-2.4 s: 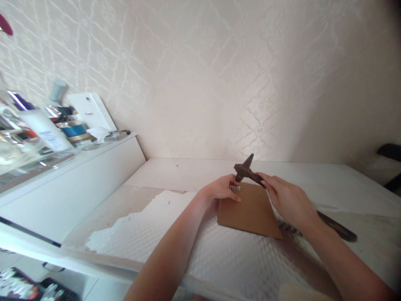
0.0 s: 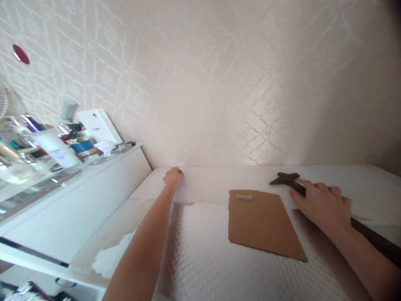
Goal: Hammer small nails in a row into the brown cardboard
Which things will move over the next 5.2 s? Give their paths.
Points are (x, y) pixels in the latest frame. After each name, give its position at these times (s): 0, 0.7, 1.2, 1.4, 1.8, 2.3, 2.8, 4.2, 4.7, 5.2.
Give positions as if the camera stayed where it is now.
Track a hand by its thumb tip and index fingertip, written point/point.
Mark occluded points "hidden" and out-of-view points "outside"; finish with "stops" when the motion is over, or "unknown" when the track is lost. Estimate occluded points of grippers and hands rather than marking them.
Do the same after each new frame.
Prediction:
dark long-handled hammer: (329, 208) (340, 214) (348, 219) (348, 219) (348, 219) (348, 219) (347, 220) (332, 210) (333, 218) (333, 215)
small metal nail: (180, 172) (227, 179) (279, 194) (279, 194) (277, 195) (261, 194) (263, 194) (259, 200) stops
left hand: (181, 175)/(181, 174) (222, 174)/(223, 176) (263, 187)/(263, 187) (265, 189)/(265, 188) (264, 190)/(263, 187) (251, 195)/(254, 189) (250, 196)/(255, 189) (252, 200)/(251, 186) stops
right hand: (293, 189)/(298, 182) (296, 184)/(298, 181) (269, 194)/(267, 194) (268, 193)/(266, 195) (270, 191)/(267, 193) (278, 189)/(273, 187) (294, 189)/(293, 182) (294, 192)/(273, 182) (291, 196)/(269, 187) (292, 195)/(270, 186)

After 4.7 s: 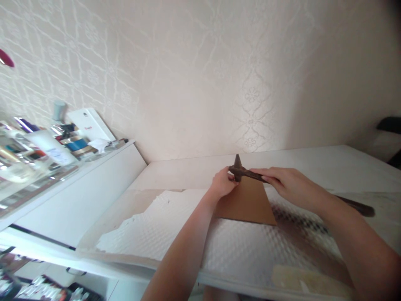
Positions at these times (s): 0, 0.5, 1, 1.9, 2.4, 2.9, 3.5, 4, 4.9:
dark long-handled hammer: (292, 187) (292, 185) (292, 186) (293, 184) (292, 185) (285, 185) (285, 187) (284, 187) (280, 187)

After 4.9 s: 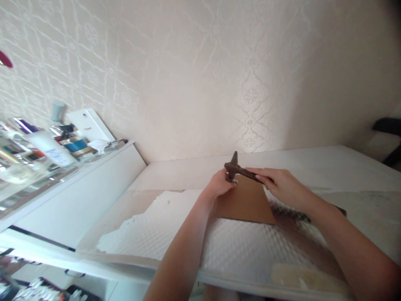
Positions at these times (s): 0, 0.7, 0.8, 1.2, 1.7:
dark long-handled hammer: (279, 186) (289, 183) (290, 184) (295, 175) (374, 182)
left hand: (236, 186)/(235, 177) (235, 186)/(236, 174) (235, 187)/(236, 175) (237, 196)/(228, 169) (262, 202)/(243, 174)
right hand: (260, 176)/(244, 170) (265, 172)/(252, 169) (266, 172)/(252, 169) (276, 163)/(267, 154) (347, 163)/(343, 159)

